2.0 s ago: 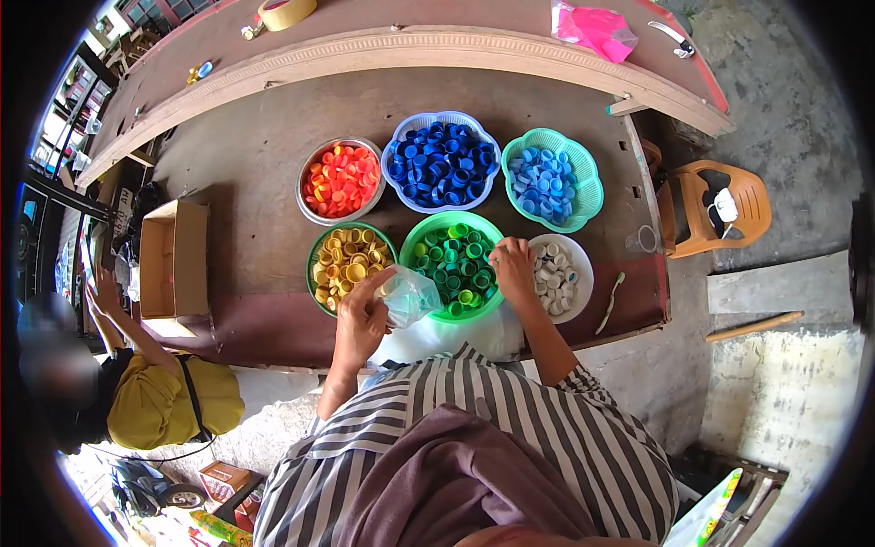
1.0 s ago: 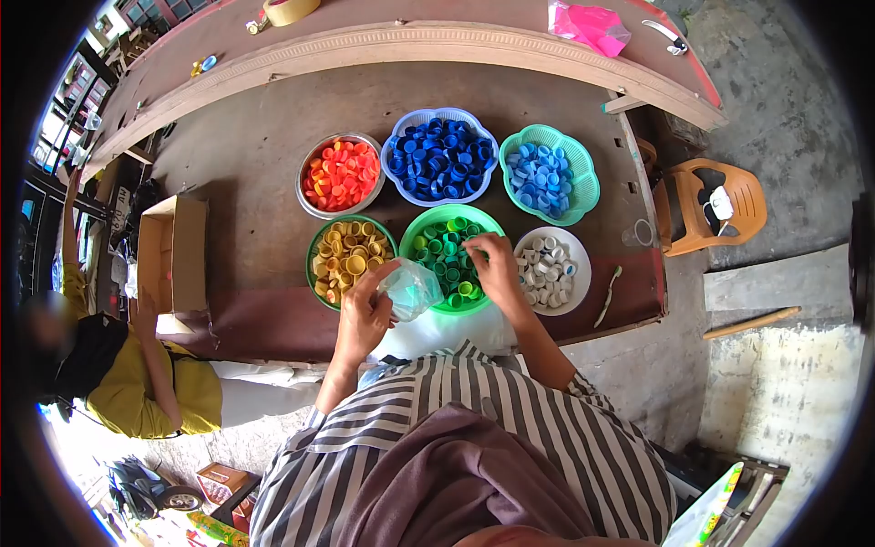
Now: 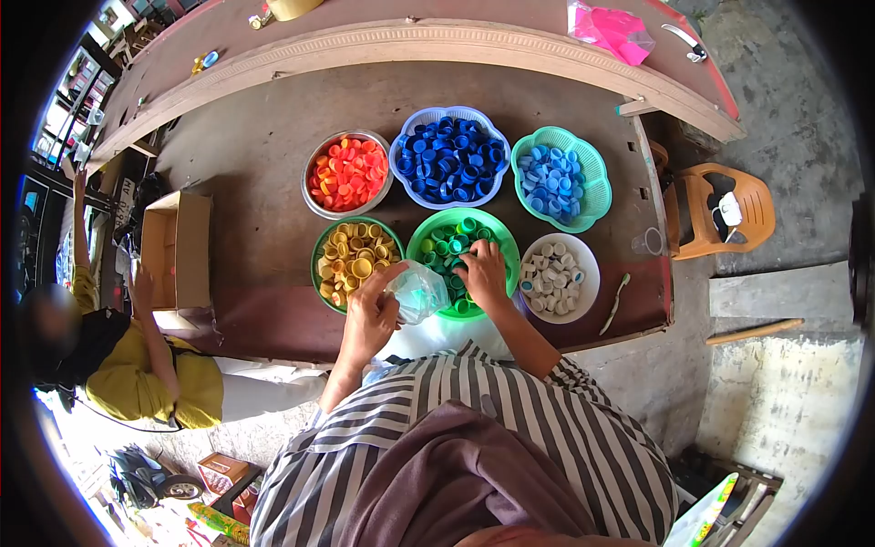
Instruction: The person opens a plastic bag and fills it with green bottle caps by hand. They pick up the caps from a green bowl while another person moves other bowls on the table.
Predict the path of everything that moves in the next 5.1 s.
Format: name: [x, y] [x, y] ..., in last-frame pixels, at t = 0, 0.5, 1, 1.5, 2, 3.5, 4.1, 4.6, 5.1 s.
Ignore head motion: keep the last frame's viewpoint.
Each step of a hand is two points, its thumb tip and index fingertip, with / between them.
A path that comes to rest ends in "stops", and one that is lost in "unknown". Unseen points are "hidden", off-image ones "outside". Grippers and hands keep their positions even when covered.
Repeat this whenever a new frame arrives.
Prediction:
clear plastic bag: [417, 291] [418, 298] [424, 301] [419, 298] [427, 295] [514, 301] [508, 294] [508, 278] [521, 271]
left hand: [389, 302]/[403, 267] [391, 307]/[406, 275] [400, 311]/[417, 277] [393, 308]/[408, 274] [402, 304]/[417, 270] [499, 318]/[502, 277] [494, 309]/[498, 267] [491, 291]/[498, 251] [502, 283]/[513, 245]
right hand: [459, 270]/[463, 260] [465, 275]/[478, 266] [454, 289]/[476, 269] [504, 257]/[509, 249] [497, 291]/[503, 283] [550, 286]/[556, 260] [527, 255]/[526, 243] [517, 249]/[524, 231] [528, 222]/[533, 201]

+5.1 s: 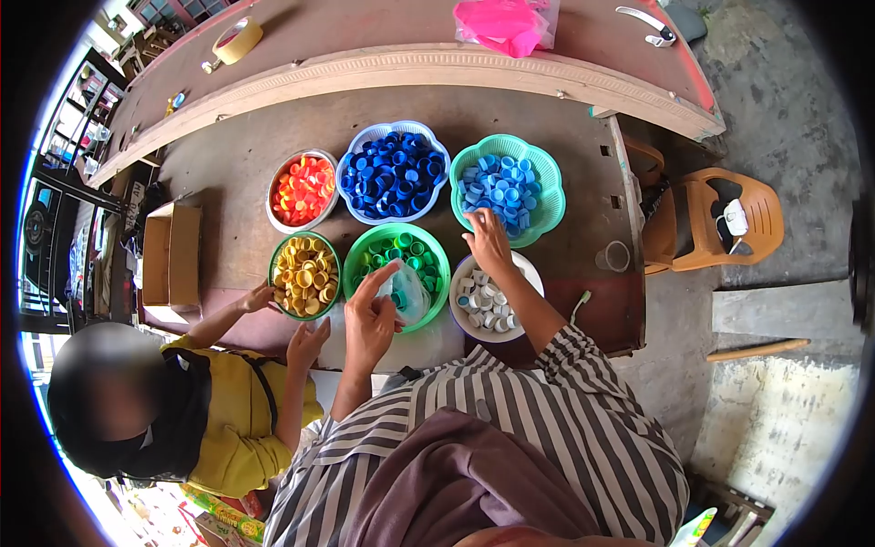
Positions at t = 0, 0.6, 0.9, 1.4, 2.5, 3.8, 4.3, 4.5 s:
clear plastic bag: [405, 293] [417, 297] [411, 304] [404, 305] [363, 305] [375, 310] [366, 325] [364, 325]
lavender basket of dark blue caps: [394, 172] [394, 172] [394, 172] [394, 172] [391, 173] [325, 208] [295, 257] [297, 256]
left hand: [385, 303]/[397, 267] [397, 309]/[408, 273] [395, 315]/[403, 278] [386, 319]/[396, 282] [349, 320]/[354, 283] [358, 326]/[367, 290] [348, 336]/[357, 304] [344, 334]/[355, 302]
right hand: [463, 237]/[467, 216] [498, 246]/[498, 246] [515, 251]/[518, 247] [484, 261]/[487, 242] [419, 210]/[431, 220] [373, 216]/[379, 216] [329, 252]/[337, 244] [335, 250]/[340, 240]

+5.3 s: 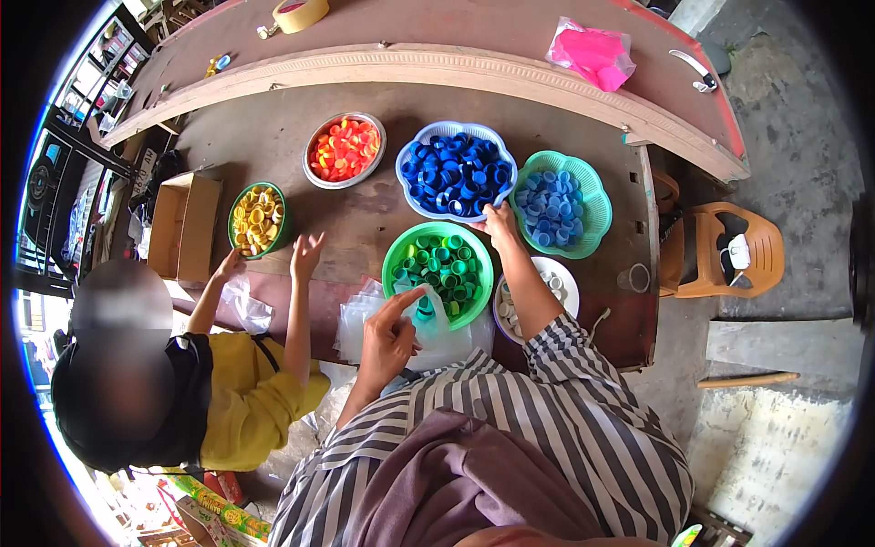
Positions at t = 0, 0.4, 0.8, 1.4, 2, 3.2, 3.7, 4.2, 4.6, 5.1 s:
clear plastic bag: [427, 310] [409, 313] [403, 308] [400, 319] [425, 312] [427, 294] [453, 298] [447, 292] [453, 265] [459, 254]
green bottle cap: hidden hidden hidden [437, 265] [476, 279] hidden hidden hidden hidden hidden
left hand: [406, 327]/[423, 292] [389, 327]/[400, 290] [381, 321]/[391, 285] [378, 333]/[385, 298] [409, 321]/[420, 286] [400, 296]/[421, 264] [428, 299]/[451, 268] [419, 293]/[443, 260] [427, 266]/[452, 234] [442, 255]/[457, 228]
right hand: [481, 205]/[485, 196] [470, 246]/[486, 231] [460, 282]/[451, 266] [438, 272]/[432, 259] [491, 278]/[465, 276] [496, 282]/[505, 273] [522, 287]/[531, 271] [518, 326]/[528, 292] [513, 286]/[514, 272] [503, 276]/[502, 269]

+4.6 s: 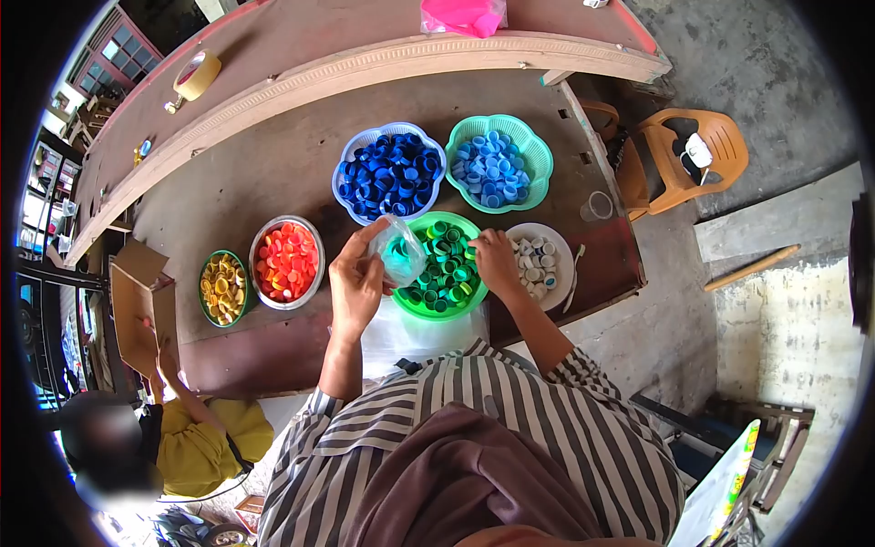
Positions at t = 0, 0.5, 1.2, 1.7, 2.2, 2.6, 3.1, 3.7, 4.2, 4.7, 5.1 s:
clear plastic bag: [398, 252] [403, 240] [412, 241] [427, 252] [411, 245] [403, 229] [398, 229] [401, 248] [406, 269] [416, 268] [392, 253]
left hand: [374, 262]/[386, 223] [387, 247]/[392, 217] [394, 245]/[401, 214] [407, 261]/[409, 225] [392, 255]/[387, 220] [386, 238]/[382, 205] [382, 238]/[378, 205] [385, 258]/[382, 224] [389, 279]/[383, 243] [403, 284]/[397, 244] [378, 265]/[367, 226]
right hand: [477, 255]/[473, 242] [464, 249]/[462, 243] [482, 254]/[478, 254] [496, 254]/[490, 257] [457, 258]/[457, 250] [439, 272]/[442, 268] [433, 290]/[432, 282] [448, 272]/[447, 270] [470, 275]/[469, 271] [435, 281]/[432, 270] [455, 249]/[452, 238]

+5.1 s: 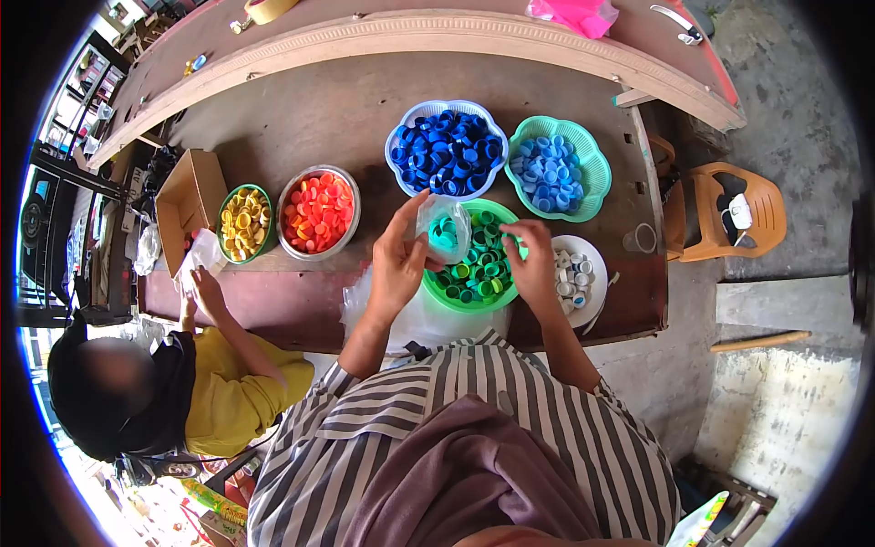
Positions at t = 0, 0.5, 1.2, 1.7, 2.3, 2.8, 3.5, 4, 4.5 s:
clear plastic bag: [443, 230] [441, 220] [458, 238] [478, 258] [455, 245] [456, 238] [457, 229] [473, 249] [455, 251]
green bottle cap: hidden hidden [500, 262] [534, 265] hidden hidden hidden hidden hidden
green bottle cap: hidden hidden hidden hidden hidden hidden [488, 272] [520, 254] hidden
left hand: [424, 238]/[424, 194] [423, 229]/[423, 187] [436, 246]/[439, 202] [456, 267]/[460, 222] [435, 252]/[436, 209] unknown
right hand: [504, 243]/[504, 231] [474, 288]/[475, 285] [496, 275]/[506, 252] [524, 281]/[544, 257] [507, 267]/[510, 260] [479, 290]/[479, 290] [497, 276]/[494, 272] [512, 266]/[525, 252] [506, 259]/[506, 252]

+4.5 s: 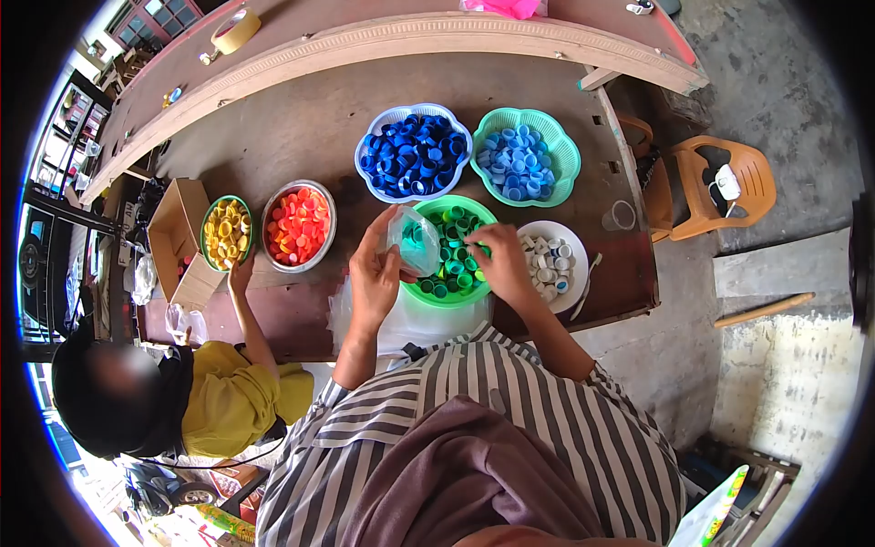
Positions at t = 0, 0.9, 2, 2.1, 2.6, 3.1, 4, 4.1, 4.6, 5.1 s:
clear plastic bag: [414, 242] [413, 221] [414, 227] [415, 230] [423, 238] [409, 233] [402, 226] [403, 226] [419, 234] [406, 229]
green bottle cap: hidden hidden [467, 267] [472, 266] [457, 249] hidden hidden hidden hidden hidden
green bottle cap: hidden hidden hidden hidden hidden hidden [471, 254] [473, 254] [452, 230] hidden
left hand: [395, 251]/[394, 207] [397, 229]/[394, 192] [395, 236]/[395, 194] [396, 238]/[396, 195] [403, 246]/[405, 205] [390, 242]/[388, 200] [380, 234]/[377, 195] [382, 235]/[380, 195] [400, 244]/[402, 201] [387, 237]/[387, 197]
right hand: [473, 248]/[471, 240] [440, 291]/[441, 281] [469, 265]/[467, 259] [472, 264]/[471, 256] [465, 243]/[460, 231] [465, 240]/[463, 233] [470, 257]/[462, 248] [471, 256]/[464, 247] [457, 221]/[459, 209] [453, 231]/[451, 229]

